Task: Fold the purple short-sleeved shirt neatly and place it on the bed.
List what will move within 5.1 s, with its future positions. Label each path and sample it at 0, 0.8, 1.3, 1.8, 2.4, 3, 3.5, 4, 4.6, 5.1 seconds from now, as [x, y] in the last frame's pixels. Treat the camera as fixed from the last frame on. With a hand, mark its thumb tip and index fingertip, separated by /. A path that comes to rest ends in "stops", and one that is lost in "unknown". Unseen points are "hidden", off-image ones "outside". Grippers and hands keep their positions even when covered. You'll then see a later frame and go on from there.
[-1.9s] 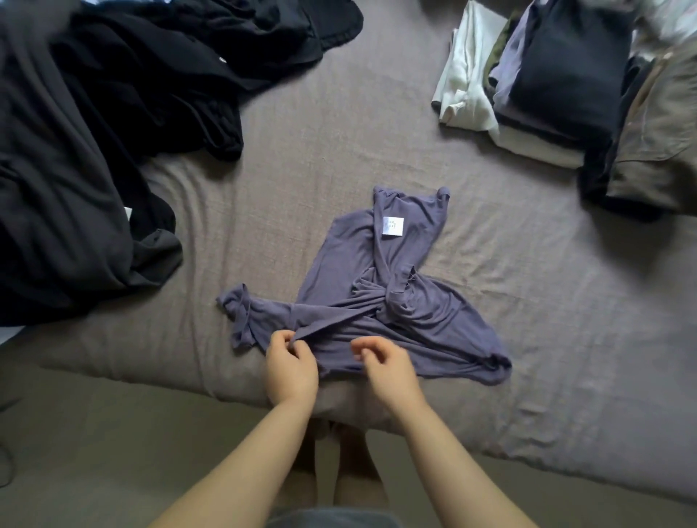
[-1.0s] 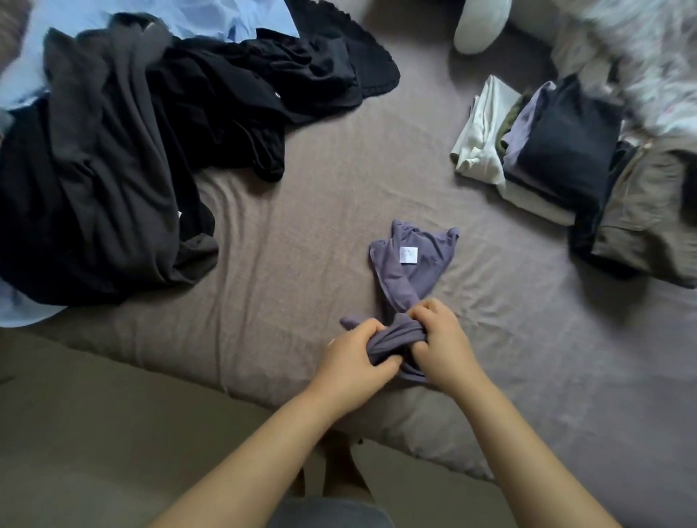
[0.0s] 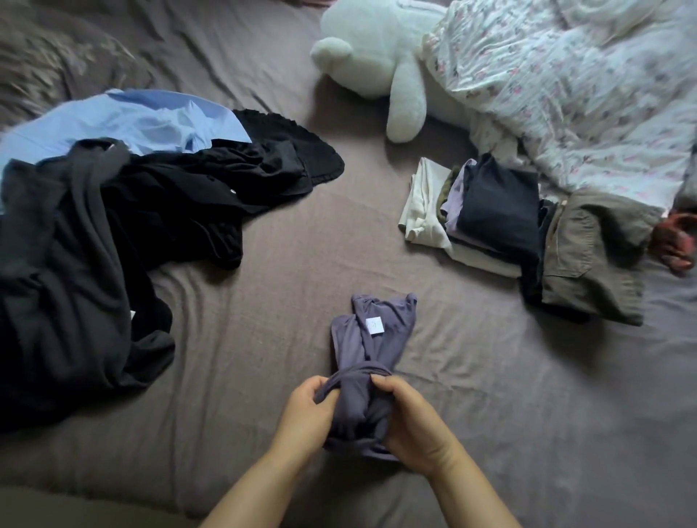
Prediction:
purple short-sleeved shirt: [365, 376] [362, 381] [333, 384] [354, 393] [337, 387] [365, 393] [369, 400] [358, 410] [363, 402] [355, 403]
left hand: [337, 392]/[340, 397] [274, 366]/[280, 365] [153, 381]/[168, 380] [322, 401]/[307, 441] [233, 382]/[231, 390] [370, 417]/[363, 417] [357, 418]/[344, 392] [353, 386]/[363, 393] [347, 401]/[337, 393] [303, 350]/[308, 356]
right hand: [362, 385]/[337, 388] [375, 380]/[366, 371] [350, 375]/[345, 358] [286, 478]/[273, 456] [366, 388]/[375, 400] [397, 395]/[386, 387] [396, 403]/[394, 412] [410, 398]/[399, 403] [407, 389]/[426, 379] [395, 382]/[393, 381]

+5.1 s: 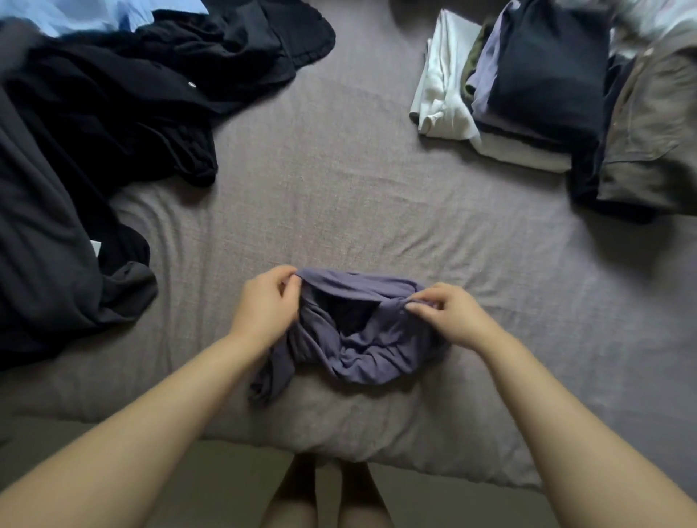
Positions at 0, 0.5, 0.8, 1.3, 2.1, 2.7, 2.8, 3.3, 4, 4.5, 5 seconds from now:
purple short-sleeved shirt: [359, 329] [379, 264] [376, 263] [377, 238] [387, 234] [400, 232] [397, 237] [398, 251] [395, 256] [461, 239] hidden
left hand: [294, 274]/[301, 280] [322, 215]/[321, 201] [309, 365]/[298, 323] [224, 263]/[198, 255] [256, 274]/[263, 255] [225, 239]/[256, 217] [219, 233]/[237, 212] [224, 267]/[238, 267] [233, 274]/[222, 289] [229, 198]/[259, 163] unknown
right hand: [406, 305]/[404, 304] [462, 228]/[477, 224] [400, 334]/[419, 327] [477, 244]/[477, 253] [487, 282]/[488, 264] [565, 271]/[549, 261] [572, 271]/[563, 268] [610, 312]/[578, 270] [553, 313]/[552, 302] outside unknown

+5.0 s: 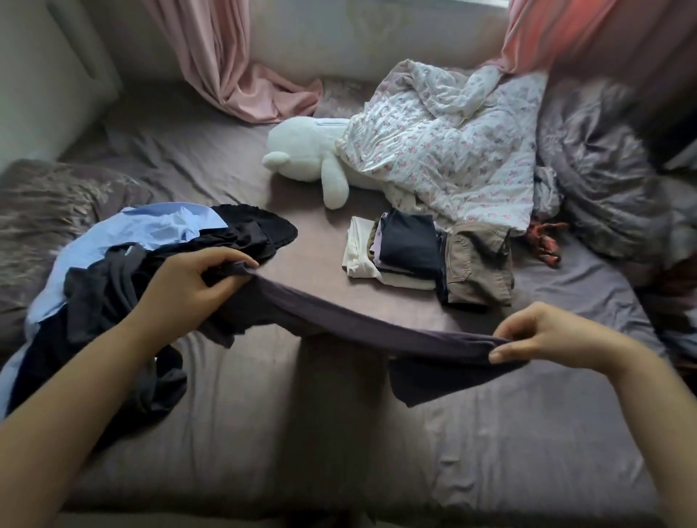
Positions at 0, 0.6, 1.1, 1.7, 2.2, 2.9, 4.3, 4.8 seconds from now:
purple short-sleeved shirt: [354, 327] [343, 339] [337, 348] [336, 345] [324, 334] [327, 332] [332, 336] [331, 344]
left hand: [241, 276]/[256, 263] [290, 246]/[296, 249] [275, 260]/[276, 254] [359, 401]/[368, 399] [360, 401]/[363, 385] [295, 302]/[288, 306] [295, 278]/[296, 266] [293, 396]/[282, 394]
right hand: [488, 363]/[491, 362] [429, 276]/[432, 282] [392, 279]/[399, 279] [410, 330]/[413, 338] [332, 282]/[331, 292] [365, 298]/[377, 286] [362, 291]/[368, 295] [358, 376]/[373, 377]

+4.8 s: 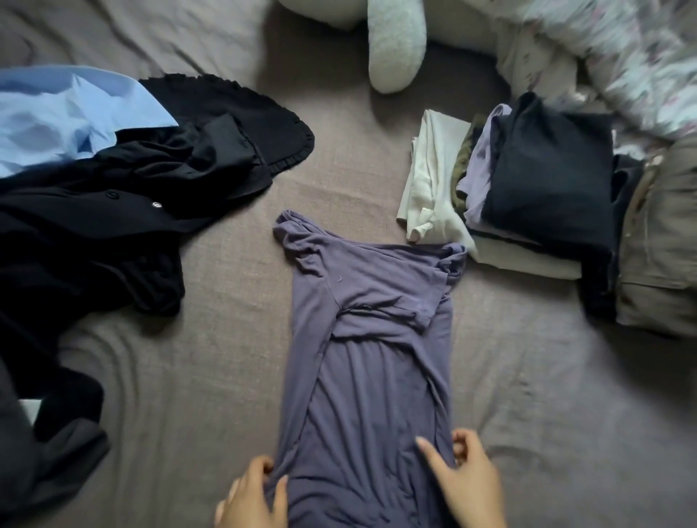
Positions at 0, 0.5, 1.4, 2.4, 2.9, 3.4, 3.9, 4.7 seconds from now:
purple short-sleeved shirt: [368, 365] [367, 403] [363, 392] [374, 289] [363, 378] [364, 488] [362, 476] [362, 463]
left hand: [293, 486]/[276, 467] outside [207, 460]/[206, 474] [277, 330]/[284, 340] [244, 423]/[250, 436] [260, 479]/[239, 465] [290, 355]/[284, 352] [254, 492]/[258, 517]
right hand: [415, 443]/[443, 449] outside [512, 465]/[507, 474] [466, 338]/[462, 348] [446, 431]/[459, 476] [455, 522]/[481, 514] [480, 403]/[485, 413] [425, 525]/outside

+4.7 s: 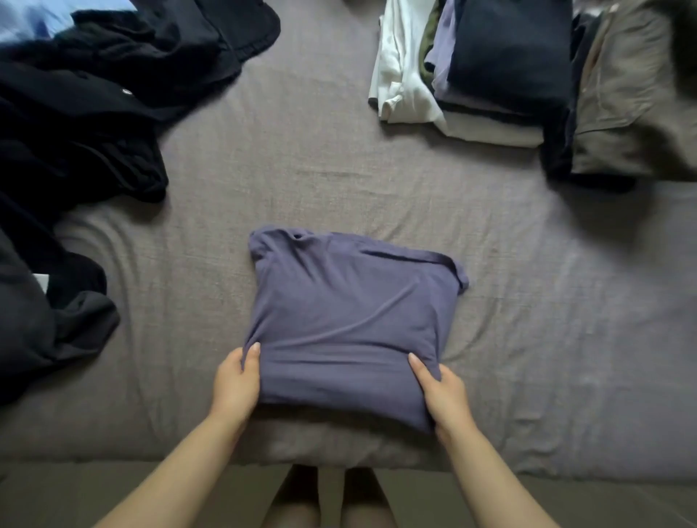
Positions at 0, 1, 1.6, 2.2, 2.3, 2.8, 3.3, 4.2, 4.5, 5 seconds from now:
purple short-sleeved shirt: [351, 324] [359, 321] [357, 340] [350, 324] [334, 325] [297, 323] [330, 308] [501, 28] [499, 31] [507, 15]
left hand: [256, 345]/[263, 365] [268, 291]/[277, 299] [263, 341]/[264, 353] [365, 379]/[369, 336] [352, 379]/[358, 339] [270, 343]/[235, 329] [295, 286]/[304, 293] [482, 18]/[483, 5] [476, 26]/[476, 12] [327, 113]/[319, 79]
right hand: [406, 359]/[407, 371] [450, 312]/[440, 309] [430, 362]/[432, 378] [407, 335]/[422, 325] [359, 332]/[374, 328] [319, 323]/[345, 317] [344, 302]/[379, 272] [538, 38]/[533, 28] [532, 39]/[529, 28] [436, 79]/[451, 40]

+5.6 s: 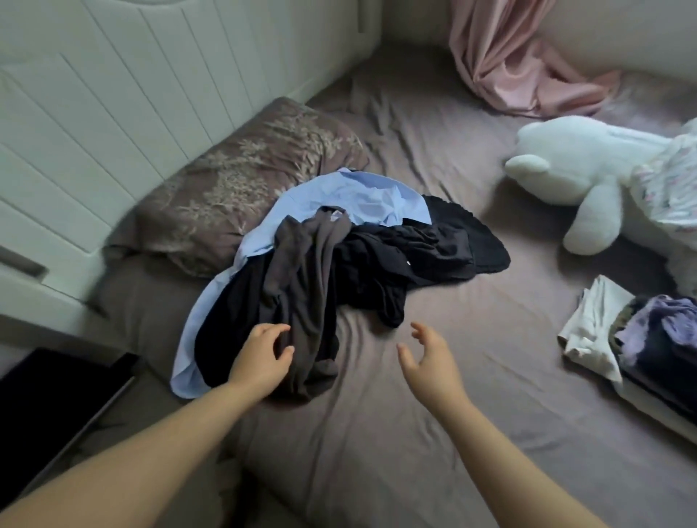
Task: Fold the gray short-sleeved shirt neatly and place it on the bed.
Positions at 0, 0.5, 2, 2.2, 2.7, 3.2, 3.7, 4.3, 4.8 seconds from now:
dark gray short-sleeved shirt: [303, 294] [312, 292] [508, 505] outside outside outside outside outside outside
left hand: [292, 345]/[287, 323] [292, 271]/[298, 251] [577, 522]/outside outside outside outside outside outside [532, 468]/[519, 457]
right hand: [399, 341]/[411, 320] [291, 230]/[314, 229] outside/[572, 500] outside unknown

